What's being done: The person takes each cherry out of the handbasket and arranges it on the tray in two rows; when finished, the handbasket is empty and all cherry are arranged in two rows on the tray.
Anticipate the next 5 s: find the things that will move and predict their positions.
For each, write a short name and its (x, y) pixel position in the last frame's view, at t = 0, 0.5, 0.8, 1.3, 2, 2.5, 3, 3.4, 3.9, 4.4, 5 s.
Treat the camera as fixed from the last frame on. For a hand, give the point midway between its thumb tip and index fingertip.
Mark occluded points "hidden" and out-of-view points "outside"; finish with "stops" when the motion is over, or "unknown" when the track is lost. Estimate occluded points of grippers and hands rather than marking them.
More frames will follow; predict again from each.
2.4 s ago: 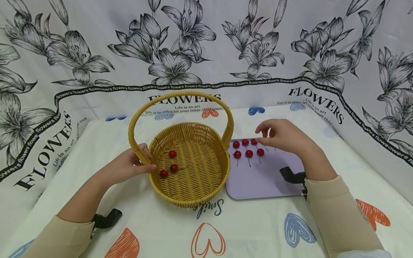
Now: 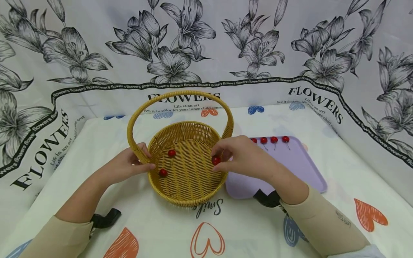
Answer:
red cherry: (216, 160) (261, 137) (272, 141) (269, 150) stops
red cherry: (163, 173) (163, 173) (163, 173) (163, 173) (163, 173) (163, 173) (163, 173) (163, 173) (165, 174) (169, 176) (219, 155)
right hand: (207, 165) (253, 141) (266, 143) (264, 152) (267, 152) (262, 134) (213, 149) (173, 170) (156, 177) (166, 180) (210, 160)

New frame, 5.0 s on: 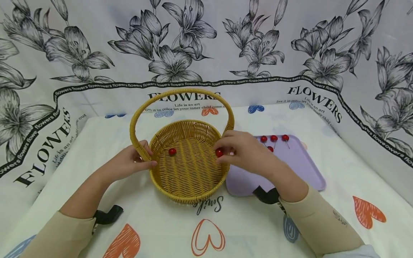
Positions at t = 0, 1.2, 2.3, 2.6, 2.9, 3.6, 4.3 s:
red cherry: (219, 153) (278, 144) (280, 148) stops
right hand: (211, 157) (274, 147) (269, 130) (258, 128) (240, 132) (175, 143) (167, 153)

